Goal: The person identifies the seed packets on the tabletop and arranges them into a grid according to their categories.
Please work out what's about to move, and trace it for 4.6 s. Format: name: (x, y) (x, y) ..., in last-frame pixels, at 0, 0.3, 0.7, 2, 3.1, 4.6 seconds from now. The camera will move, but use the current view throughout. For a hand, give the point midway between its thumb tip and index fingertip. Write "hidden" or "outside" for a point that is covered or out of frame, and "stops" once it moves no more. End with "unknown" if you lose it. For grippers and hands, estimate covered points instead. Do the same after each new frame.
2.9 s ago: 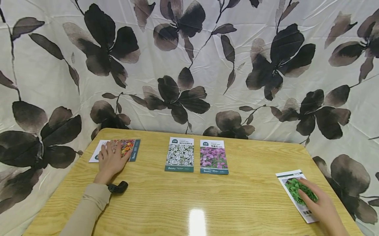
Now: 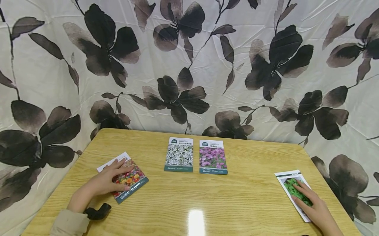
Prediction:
seed packet with multicolored flowers: (123, 177) (124, 179) (127, 185) (140, 199) (149, 205) (163, 205)
left hand: (128, 176) (129, 180) (130, 188) (142, 205) (150, 214) (166, 214)

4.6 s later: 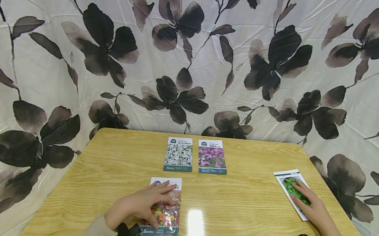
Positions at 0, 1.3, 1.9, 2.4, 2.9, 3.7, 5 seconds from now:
seed packet with multicolored flowers: (162, 205) (173, 205) stops
white seed packet with green leaves: (296, 193) (296, 193) (296, 193) (296, 193) (296, 193) (290, 193) (286, 195)
left hand: (165, 214) (176, 210) unknown

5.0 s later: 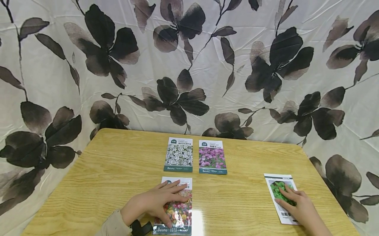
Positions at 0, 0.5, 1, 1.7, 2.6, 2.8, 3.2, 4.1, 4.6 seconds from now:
white seed packet with green leaves: (286, 197) (284, 198) (284, 198) (282, 199) (277, 200) (276, 200) (273, 200) (268, 200) (265, 201)
right hand: (270, 193) (269, 193) (269, 192) (266, 192) (261, 194) (260, 194) (257, 195) (252, 196) (250, 196)

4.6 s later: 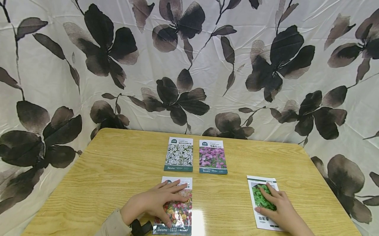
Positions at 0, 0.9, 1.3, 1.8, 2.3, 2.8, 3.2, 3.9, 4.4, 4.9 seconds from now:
white seed packet with green leaves: (266, 201) (261, 202) (260, 202) (257, 203) (254, 203) (251, 203) (249, 204) (244, 206) (240, 207) (237, 207)
right hand: (250, 196) (245, 197) (243, 197) (240, 198) (237, 198) (234, 199) (233, 199) (228, 201) (224, 202) (220, 204)

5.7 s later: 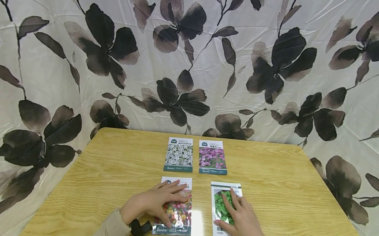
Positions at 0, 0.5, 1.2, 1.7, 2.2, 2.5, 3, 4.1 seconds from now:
white seed packet with green leaves: (229, 209) (225, 210) (219, 208) (216, 208) (215, 207) (215, 207) (215, 207) hidden
right hand: (212, 206) (208, 207) (204, 206) (201, 204) stops

